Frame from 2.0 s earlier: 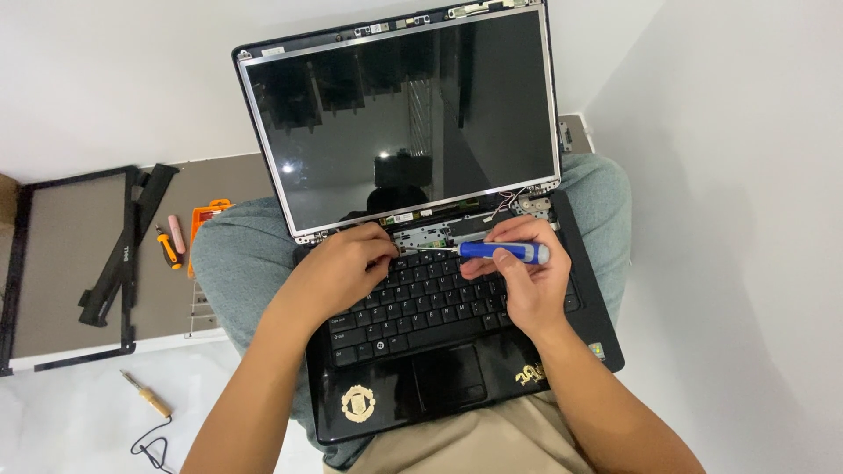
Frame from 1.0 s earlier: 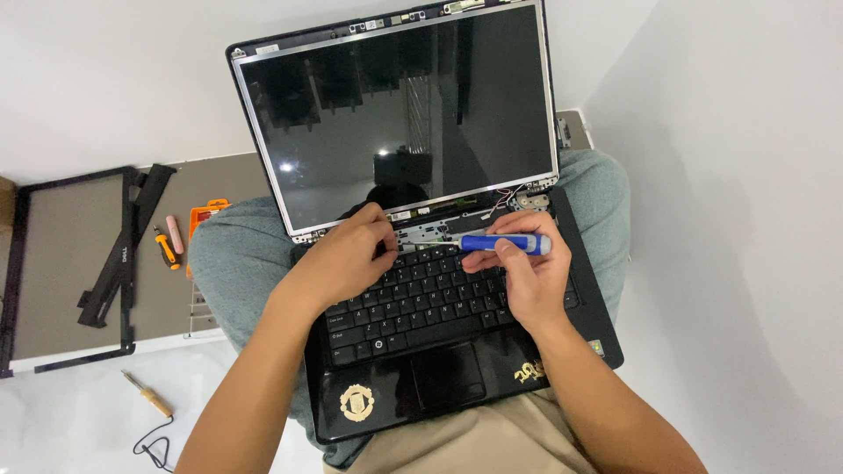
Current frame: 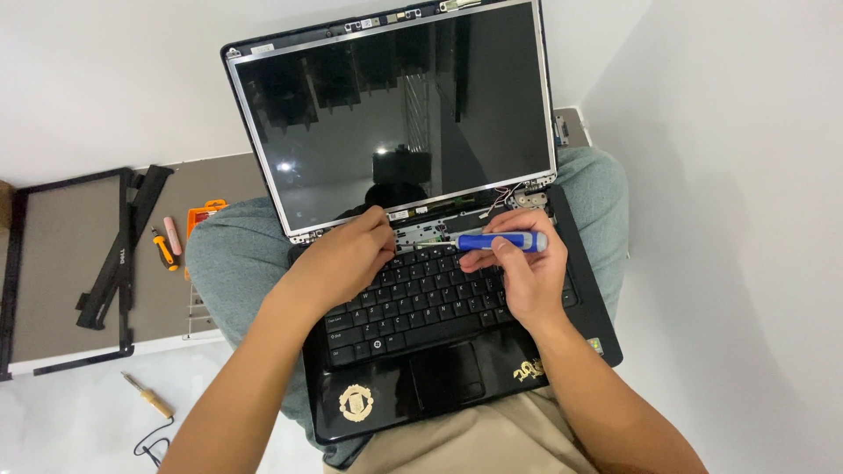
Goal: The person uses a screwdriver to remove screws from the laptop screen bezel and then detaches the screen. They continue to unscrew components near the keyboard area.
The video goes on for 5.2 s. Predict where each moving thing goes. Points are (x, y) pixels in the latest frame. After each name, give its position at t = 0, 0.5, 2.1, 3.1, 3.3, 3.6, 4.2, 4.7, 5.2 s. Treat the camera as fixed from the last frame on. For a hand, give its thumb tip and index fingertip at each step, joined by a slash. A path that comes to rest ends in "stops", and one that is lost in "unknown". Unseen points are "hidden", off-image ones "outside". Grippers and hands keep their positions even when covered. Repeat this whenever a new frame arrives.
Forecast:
blue-handled screwdriver: (482, 242) (484, 242) (484, 243) (483, 243) (483, 244) (484, 241) (490, 303) (477, 295) (482, 297)
small screw with brass insert: hidden hidden hidden hidden hidden hidden (414, 282) (430, 276) (438, 274)
left hand: (385, 254)/(383, 252) (378, 251)/(388, 250) (380, 255)/(389, 255) (385, 257)/(385, 256) (383, 259)/(382, 257) (395, 291)/(404, 282) (403, 290)/(399, 272) (424, 283)/(411, 258) (433, 282)/(421, 263)
right hand: (498, 234)/(498, 235) (501, 235)/(500, 236) (501, 236)/(501, 236) (500, 237)/(501, 237) (502, 236)/(502, 236) (501, 235)/(502, 234) (459, 266)/(455, 264) (434, 282)/(434, 268) (442, 275)/(443, 273)

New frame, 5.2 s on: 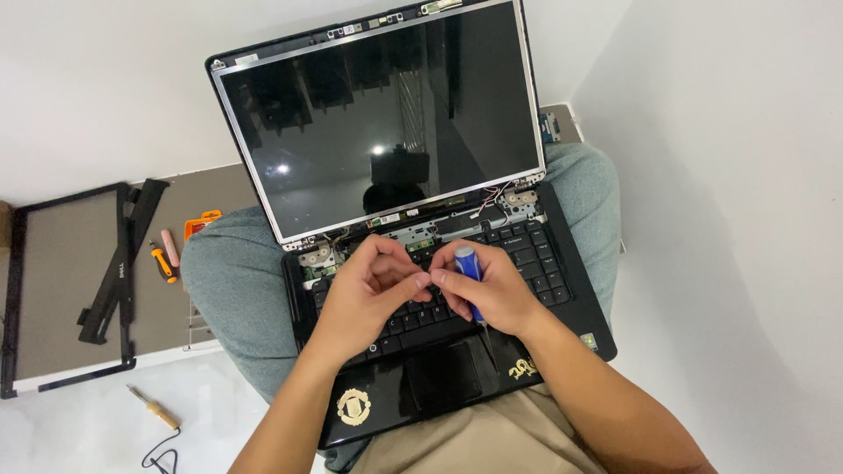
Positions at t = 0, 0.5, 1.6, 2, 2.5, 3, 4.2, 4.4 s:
blue-handled screwdriver: (474, 295) (484, 295) (482, 284) (479, 285) (480, 289) (480, 288) (494, 289) (495, 291)
small screw with brass insert: (429, 274) (441, 267) (437, 267) (434, 270) (435, 277) (438, 280) (454, 278) (457, 280)
left hand: (424, 282)/(412, 264) (434, 277)/(441, 266) (428, 276)/(436, 273) (425, 278)/(434, 280) stops
right hand: (435, 275)/(435, 272) (443, 267)/(441, 267) (441, 268)/(444, 266) (441, 271)/(443, 270) (440, 279)/(443, 279) (441, 281)/(445, 281) (457, 279)/(455, 276) (460, 283)/(458, 282)

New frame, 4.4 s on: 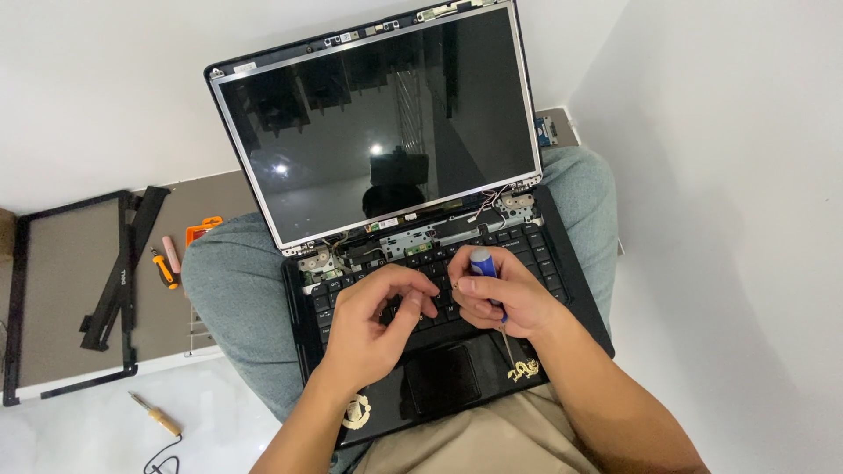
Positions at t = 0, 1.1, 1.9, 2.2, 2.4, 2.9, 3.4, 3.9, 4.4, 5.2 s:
small screw with brass insert: (454, 284) (456, 287) (449, 298) stops
left hand: (415, 289)/(434, 284) (215, 440)/(193, 434) (441, 309)/(440, 298) (439, 308)/(440, 297) (438, 307)/(436, 294) (436, 302)/(436, 301) stops
right hand: (458, 287)/(456, 285) (459, 290)/(461, 291) (451, 294)/(455, 297) (448, 295)/(455, 297) stops

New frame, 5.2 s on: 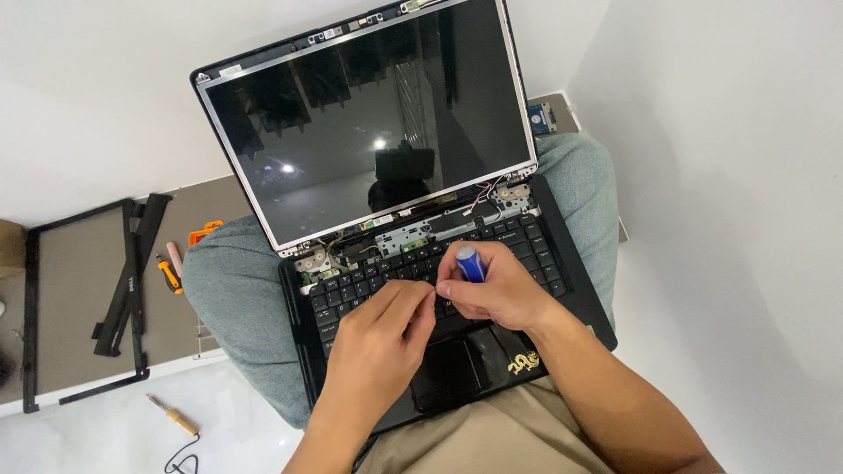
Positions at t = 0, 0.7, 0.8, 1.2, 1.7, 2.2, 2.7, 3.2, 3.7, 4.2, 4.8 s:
blue-handled screwdriver: (477, 283) (483, 284) (491, 287) (510, 289) (501, 294) (487, 301) stops
small screw with brass insert: (436, 287) (439, 291) (450, 290) (489, 290) (478, 295) (456, 317) stops
left hand: (427, 298)/(430, 296) (422, 296)/(425, 298) (412, 304)/(415, 301) (197, 385)/(203, 374) (208, 438)/(204, 429) (444, 328)/(451, 325) (453, 331)/(454, 317) (454, 331)/(456, 321) (458, 340)/(461, 326) (456, 339)/(460, 332) (459, 332)/(461, 332)
right hand: (437, 287)/(446, 287) (442, 290)/(452, 290) (451, 291)/(458, 291) (491, 290)/(491, 292) (480, 296)/(478, 300) (464, 311)/(460, 313) (461, 316)/(463, 314) stops

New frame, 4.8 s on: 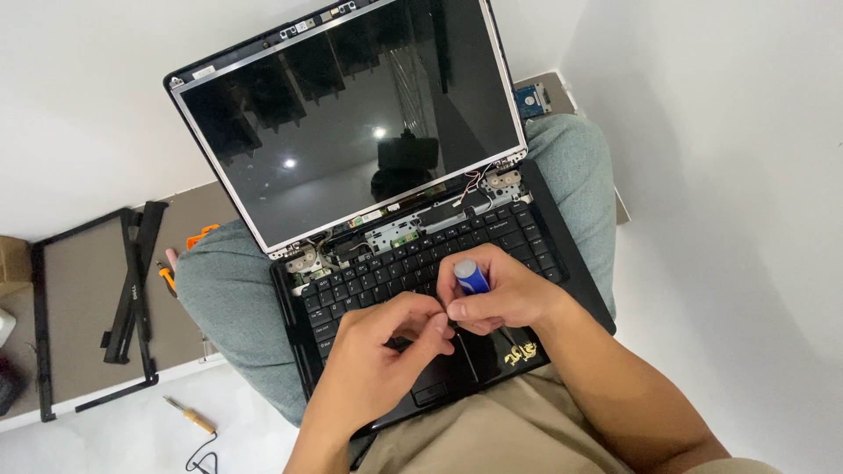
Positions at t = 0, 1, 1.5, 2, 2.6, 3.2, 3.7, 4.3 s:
blue-handled screwdriver: (479, 294) (479, 291) (480, 291) (480, 286) (490, 273) (494, 273) stops
small screw with brass insert: (445, 312) (440, 305) (442, 304) (444, 300) (470, 294) (469, 285) (468, 289) (471, 294)
left hand: (445, 324)/(448, 324) (435, 310)/(441, 314) (439, 310)/(446, 315) (439, 304)/(442, 313) (455, 301)/(454, 292) (460, 304)/(462, 289) (459, 295)/(459, 292) (465, 301)/(466, 292)
right hand: (448, 310)/(452, 309) (445, 304)/(449, 304) (445, 303)/(450, 303) (445, 293)/(447, 294) (475, 285)/(472, 293) stops

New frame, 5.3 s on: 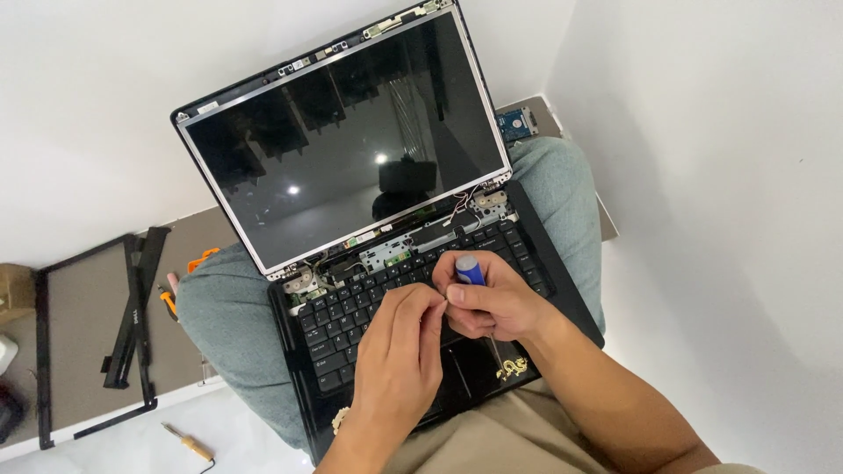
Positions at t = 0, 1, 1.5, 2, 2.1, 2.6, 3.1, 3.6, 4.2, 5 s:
blue-handled screwdriver: (478, 292) (477, 296) (493, 282) (478, 289) (474, 289) (466, 291) (469, 288) (461, 294) (461, 297) (500, 282)
left hand: (435, 309)/(436, 299) (325, 326)/(353, 339) unknown
right hand: (448, 291)/(451, 299) (450, 280)/(452, 285) (470, 259)/(476, 263) (448, 273)/(454, 263) (445, 272)/(440, 259) (439, 272)/(437, 266) (436, 271)/(440, 273) (425, 282)/(433, 290) (444, 284)/(438, 297) (492, 208)/(471, 251)

